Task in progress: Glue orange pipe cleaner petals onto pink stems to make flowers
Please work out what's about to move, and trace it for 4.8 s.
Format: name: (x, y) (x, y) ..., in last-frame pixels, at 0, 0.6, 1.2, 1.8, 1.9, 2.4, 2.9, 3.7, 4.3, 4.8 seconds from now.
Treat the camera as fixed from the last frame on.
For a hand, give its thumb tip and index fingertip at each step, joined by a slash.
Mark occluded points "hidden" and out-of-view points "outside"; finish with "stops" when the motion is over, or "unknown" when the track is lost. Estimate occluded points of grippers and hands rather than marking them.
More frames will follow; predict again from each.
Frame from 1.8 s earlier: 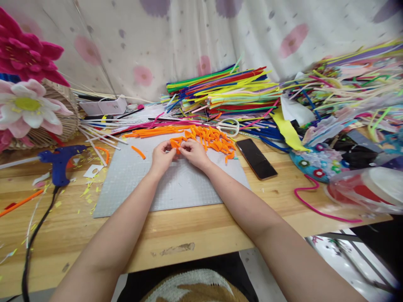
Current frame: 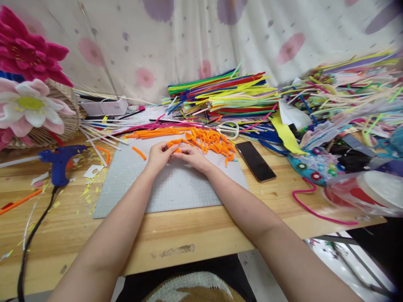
left hand: (178, 146)/(175, 152) (177, 144)/(173, 150) (179, 145)/(177, 148) (176, 148)/(172, 154) (174, 147)/(171, 155) (175, 148)/(173, 154) (175, 146)/(175, 149) (179, 149)/(176, 153) (167, 137)/(168, 148) (171, 143)/(168, 149)
right hand: (173, 155)/(173, 159) (174, 156)/(176, 158) (174, 155)/(174, 159) (175, 155)/(178, 159) (175, 155)/(178, 159) (175, 155)/(179, 159) (175, 156)/(177, 160) (175, 160)/(176, 162) (175, 160)/(179, 163) (187, 140)/(195, 130)

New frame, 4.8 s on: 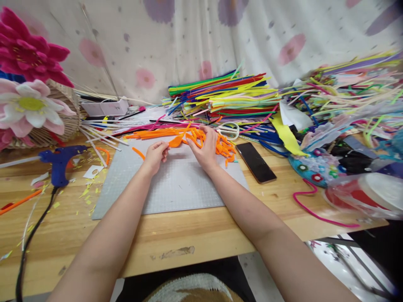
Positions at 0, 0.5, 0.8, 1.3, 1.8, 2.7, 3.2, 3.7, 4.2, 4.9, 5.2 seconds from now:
orange pipe cleaner petal: (176, 143) (187, 141) (189, 141) (189, 142) (186, 142) (187, 142) (179, 146) (176, 149) (173, 149) stops
left hand: (171, 144)/(168, 149) (183, 146)/(183, 154) (183, 148)/(182, 155) (183, 151)/(180, 153) (182, 152)/(180, 157) (183, 146)/(180, 155) (175, 145)/(169, 154) (176, 146)/(173, 147) (177, 147)/(175, 149) (174, 140)/(174, 141) (176, 144)/(176, 146)
right hand: (187, 140)/(195, 131) (182, 144)/(186, 149) (180, 146)/(186, 150) (180, 145)/(187, 149) (179, 147)/(186, 148) (178, 141)/(184, 151) (182, 139)/(182, 146) (181, 148)/(183, 138) (173, 159)/(175, 165) (176, 150)/(175, 154) (174, 155)/(173, 159)

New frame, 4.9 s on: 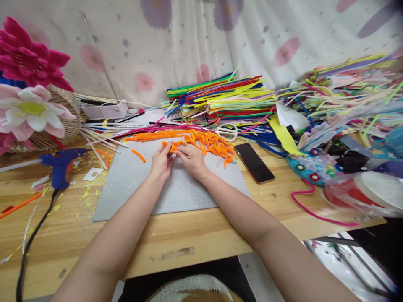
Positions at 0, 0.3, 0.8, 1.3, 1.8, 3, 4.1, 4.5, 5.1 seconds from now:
left hand: (173, 142)/(173, 143) (175, 146)/(175, 147) (177, 146)/(175, 149) (169, 143)/(169, 147) (172, 143)/(170, 148) (181, 151)/(179, 151) (174, 144)/(174, 145) (176, 146)/(176, 147) (173, 145)/(176, 145)

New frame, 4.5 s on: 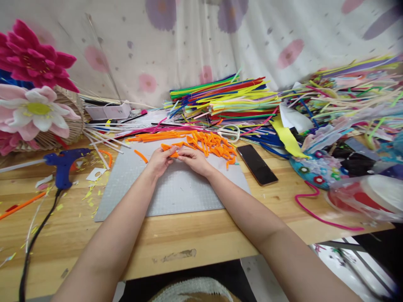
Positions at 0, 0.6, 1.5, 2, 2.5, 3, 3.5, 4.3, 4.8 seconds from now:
orange pipe cleaner petal: (171, 152) (175, 152) (173, 153) (166, 149) (159, 148) (166, 146) (172, 149) (167, 145) (166, 146)
left hand: (178, 147)/(179, 148) (175, 146)/(178, 146) (173, 147)/(173, 148) (174, 156)/(176, 153) (166, 152)/(169, 152) (167, 153)/(172, 156) (169, 153)/(171, 160) (165, 152)/(168, 154) (158, 155)/(156, 148)
right hand: (177, 157)/(175, 158) (179, 158)/(177, 158) (178, 162)/(175, 163) (173, 165)/(175, 172) (169, 172)/(171, 175) (168, 143)/(171, 147) (167, 140)/(171, 149) (172, 137)/(174, 147) (182, 148)/(182, 154)

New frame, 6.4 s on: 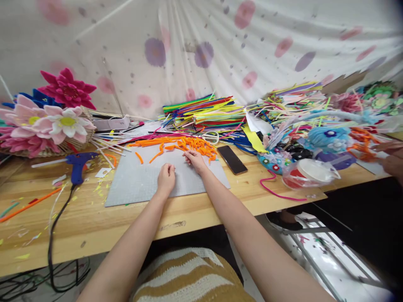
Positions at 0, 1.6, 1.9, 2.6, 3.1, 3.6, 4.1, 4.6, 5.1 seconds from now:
left hand: (173, 166)/(174, 171) (220, 221)/(220, 234) (189, 171)/(192, 170) (167, 154)/(168, 151) (168, 155)/(170, 161) (162, 145)/(161, 139) (166, 131)/(168, 131) (163, 125)/(165, 124) (168, 125)/(165, 115)

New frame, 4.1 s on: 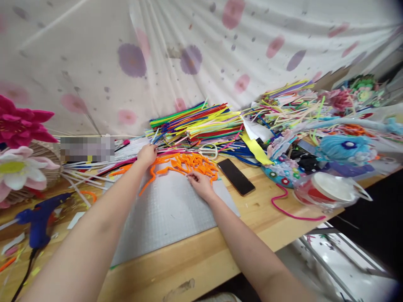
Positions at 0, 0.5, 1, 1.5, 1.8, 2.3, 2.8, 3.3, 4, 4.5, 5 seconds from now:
thin wire: hidden (152, 142) (153, 149) (166, 166) (171, 160) (188, 167) (173, 187) (178, 183) (172, 192) (159, 196) (159, 196)
left hand: (157, 151)/(158, 149) (151, 145)/(154, 143) (158, 149)/(153, 137) (166, 169)/(163, 153) (152, 168)/(149, 156) (165, 171)/(168, 165) (170, 190)/(172, 190) (160, 192)/(161, 192) (141, 184)/(142, 183) (122, 183)/(124, 185) (123, 185)/(122, 187)
right hand: (189, 178)/(186, 177) (189, 179)/(186, 178) (185, 178)/(183, 176) (167, 166)/(166, 164) (188, 161)/(190, 157) (206, 168)/(209, 164) (176, 182)/(174, 183) (204, 164)/(200, 169) (205, 164)/(202, 168) (192, 174)/(188, 177) (190, 173)/(187, 177)

